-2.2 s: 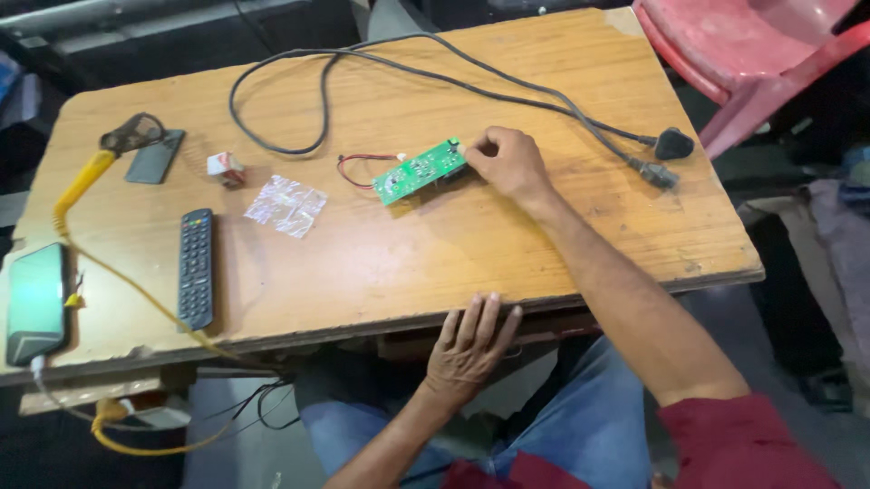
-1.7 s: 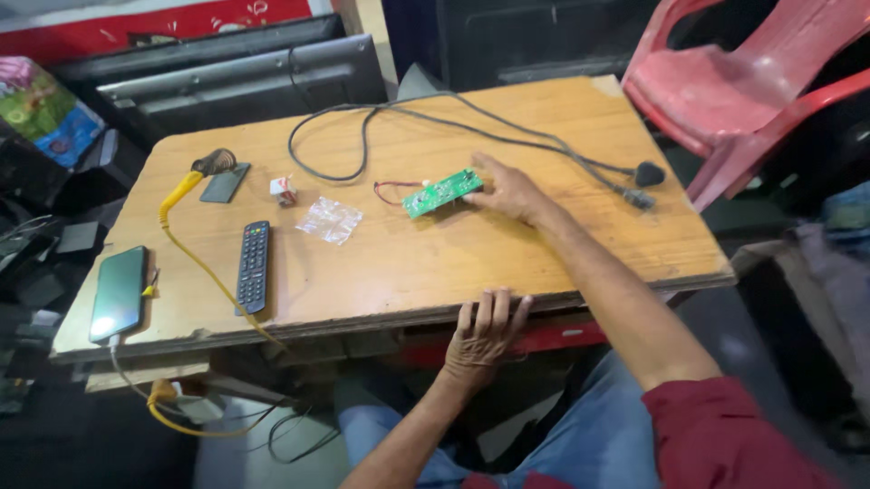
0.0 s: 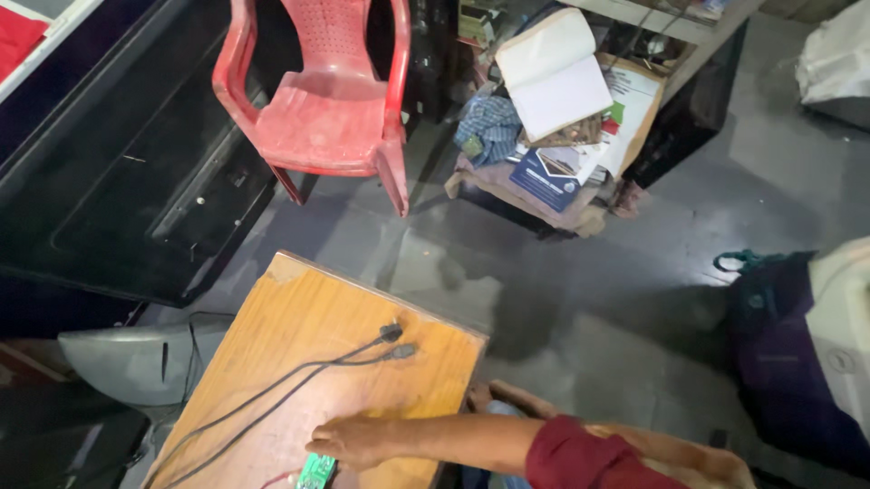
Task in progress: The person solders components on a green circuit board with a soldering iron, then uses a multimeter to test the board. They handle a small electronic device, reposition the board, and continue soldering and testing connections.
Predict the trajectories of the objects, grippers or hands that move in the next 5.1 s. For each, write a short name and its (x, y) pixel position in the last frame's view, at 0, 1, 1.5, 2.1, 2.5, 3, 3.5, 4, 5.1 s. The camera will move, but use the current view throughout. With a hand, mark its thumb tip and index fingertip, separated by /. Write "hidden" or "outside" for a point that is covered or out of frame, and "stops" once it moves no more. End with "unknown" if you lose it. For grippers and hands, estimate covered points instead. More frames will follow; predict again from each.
left hand: (316, 468)/(295, 460) (328, 459)/(312, 459) (330, 398)/(316, 390) (649, 44)/(643, 38) outside outside outside outside outside
right hand: (324, 467)/(297, 453) (349, 476)/(332, 461) (617, 198)/(617, 202) outside outside outside outside outside outside

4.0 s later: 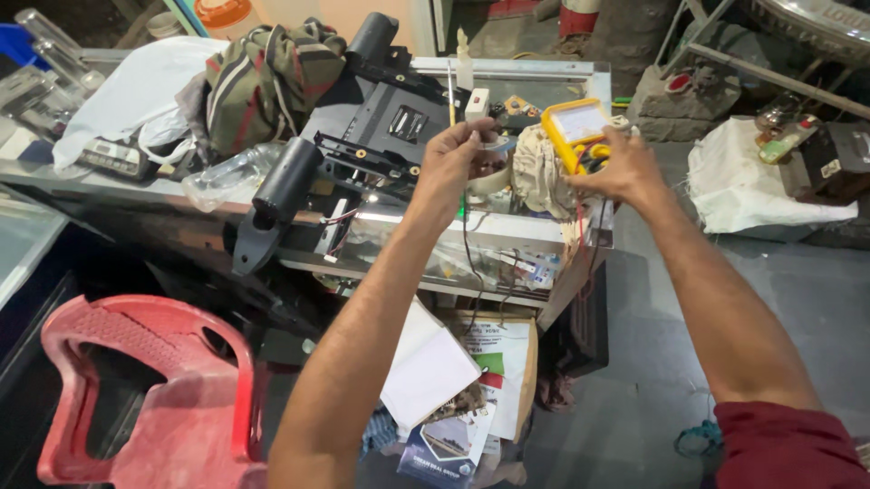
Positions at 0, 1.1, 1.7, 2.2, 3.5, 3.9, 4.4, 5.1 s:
yellow analog multimeter with leads: (582, 137) (596, 313) outside outside outside outside outside outside
left hand: (478, 137)/(493, 123) (600, 380)/(571, 333) outside outside outside outside outside outside
right hand: (566, 184)/(612, 124) (534, 376)/(608, 341) outside outside outside outside outside outside

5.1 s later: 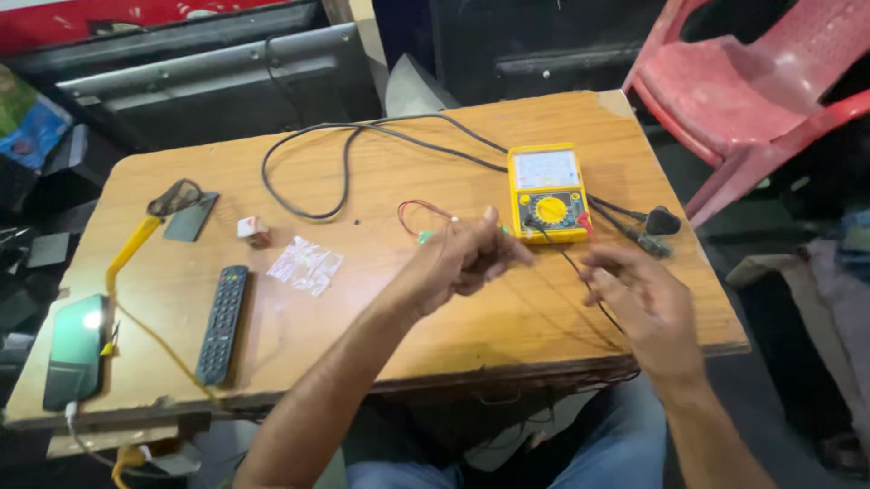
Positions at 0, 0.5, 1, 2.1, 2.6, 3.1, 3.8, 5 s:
yellow soldering iron: (139, 239) (139, 239) (139, 239) (139, 239) (160, 223) (308, 199) (496, 285) (469, 294)
thin solder wire: hidden hidden hidden (257, 270) (75, 301) (186, 203) (402, 184) (406, 198)
left hand: (486, 207)/(524, 258) (510, 284)/(523, 327) (527, 330)/(532, 344) (224, 266)/(233, 249) (84, 305)/(84, 286) (185, 220)/(187, 204) (396, 195)/(400, 184) (403, 203)/(402, 200)
right hand: (602, 278)/(595, 258) (508, 310)/(497, 264) (493, 359)/(473, 342) (282, 254)/(283, 251) (161, 260)/(144, 241) (338, 203)/(332, 197) (501, 288)/(505, 270) (466, 299)/(467, 281)

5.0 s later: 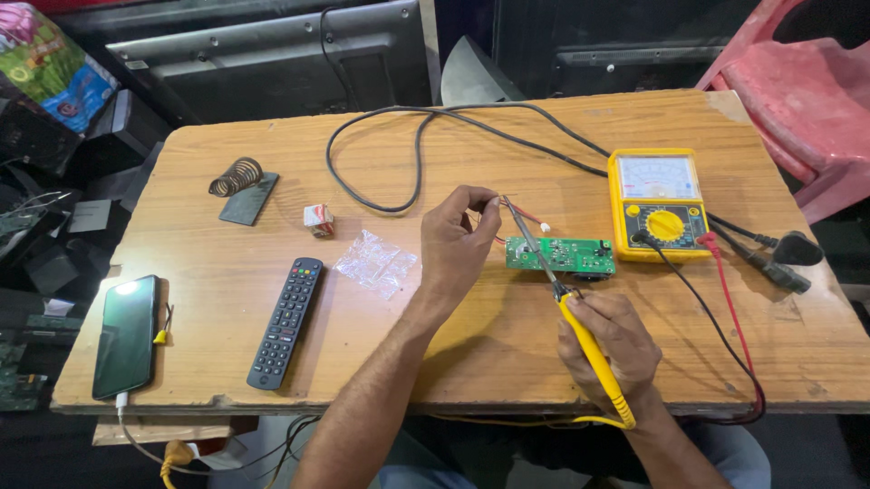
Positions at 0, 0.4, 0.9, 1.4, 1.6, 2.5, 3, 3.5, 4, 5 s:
yellow soldering iron: (574, 316) (572, 315) (572, 314) (572, 314) (573, 314) (593, 188) (579, 194) (576, 200) (619, 261) (572, 171)
thin solder wire: (499, 198) (501, 198) (500, 195) (502, 192) (502, 192) (529, 218) (530, 222) (534, 221) (502, 203) (497, 197)
left hand: (496, 204)/(494, 200) (496, 204)/(494, 201) (496, 204)/(494, 200) (496, 205)/(494, 200) (496, 205)/(494, 200) (517, 216)/(520, 215) (525, 224)/(526, 220) (528, 222)/(527, 222) (495, 204)/(493, 204) (489, 198)/(488, 198)
right hand: (564, 320)/(572, 301) (562, 320)/(572, 301) (562, 320)/(572, 301) (561, 320)/(572, 301) (563, 320)/(571, 301) (547, 217)/(576, 183) (536, 224)/(561, 195) (539, 225)/(557, 196) (588, 278)/(602, 262) (539, 195)/(566, 172)

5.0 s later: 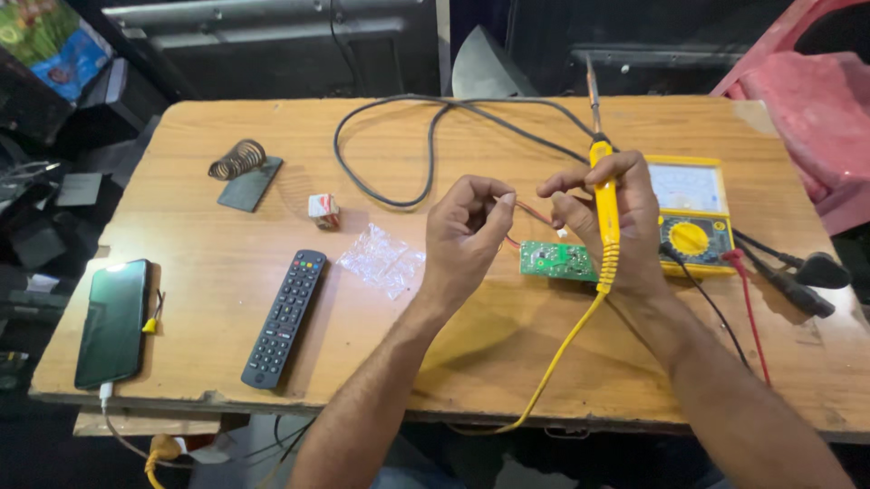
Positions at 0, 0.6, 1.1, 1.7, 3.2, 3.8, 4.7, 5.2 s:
yellow soldering iron: (604, 177) (597, 181) (602, 180) (600, 180) (603, 180) (584, 189) (606, 180) (595, 186)
thin solder wire: (517, 198) (529, 203) (529, 204) (536, 209) (537, 205) (529, 203) (541, 205) (538, 207)
left hand: (508, 199)/(508, 199) (517, 205)/(516, 204) (520, 206)/(519, 206) (529, 213)/(527, 212) (529, 209)/(528, 206) (520, 201)/(522, 198) (531, 209)/(534, 208) (533, 211)/(545, 178)
right hand: (562, 199)/(594, 177) (554, 209)/(587, 184) (561, 203)/(590, 184) (559, 207)/(589, 186) (557, 198)/(590, 181) (543, 209)/(574, 190) (558, 201)/(593, 181) (552, 206)/(583, 185)

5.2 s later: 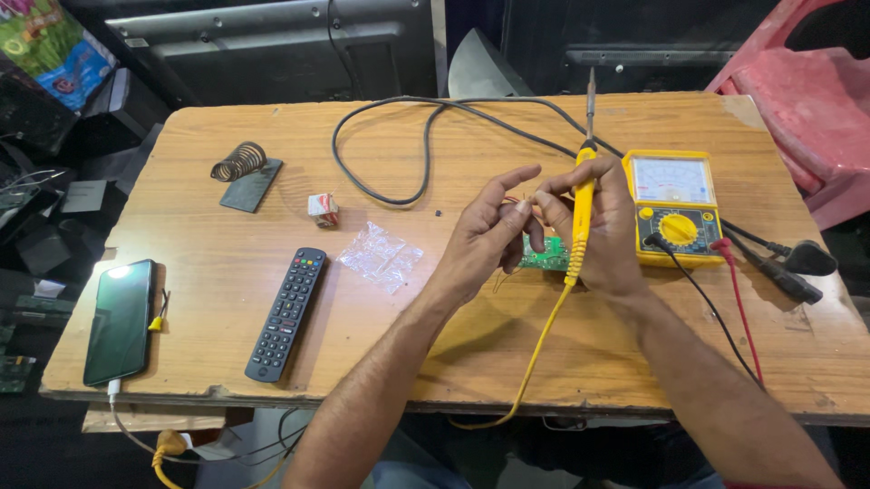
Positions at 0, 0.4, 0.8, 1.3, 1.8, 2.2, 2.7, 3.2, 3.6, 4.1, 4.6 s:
yellow soldering iron: (585, 179) (579, 182) (585, 180) (603, 173) (606, 170) (635, 162) (576, 179) (534, 214) (513, 205) (492, 213) (487, 221)
left hand: (525, 205)/(537, 173) (522, 200)/(539, 187) (512, 195)/(519, 194) (514, 201)/(521, 196) (519, 208)/(518, 206) (511, 202)/(509, 202) (354, 210)/(348, 210) (348, 206)/(345, 208) (356, 213)/(349, 212) (368, 213)/(359, 201) (365, 213)/(358, 197)
right hand: (544, 200)/(573, 179) (536, 205)/(565, 185) (539, 205)/(570, 185) (556, 195)/(589, 178) (558, 194)/(592, 175) (587, 181)/(621, 168) (588, 211)/(571, 158) (527, 228)/(523, 185) (509, 214)/(495, 176) (479, 215)/(483, 198) (474, 226)/(475, 210)

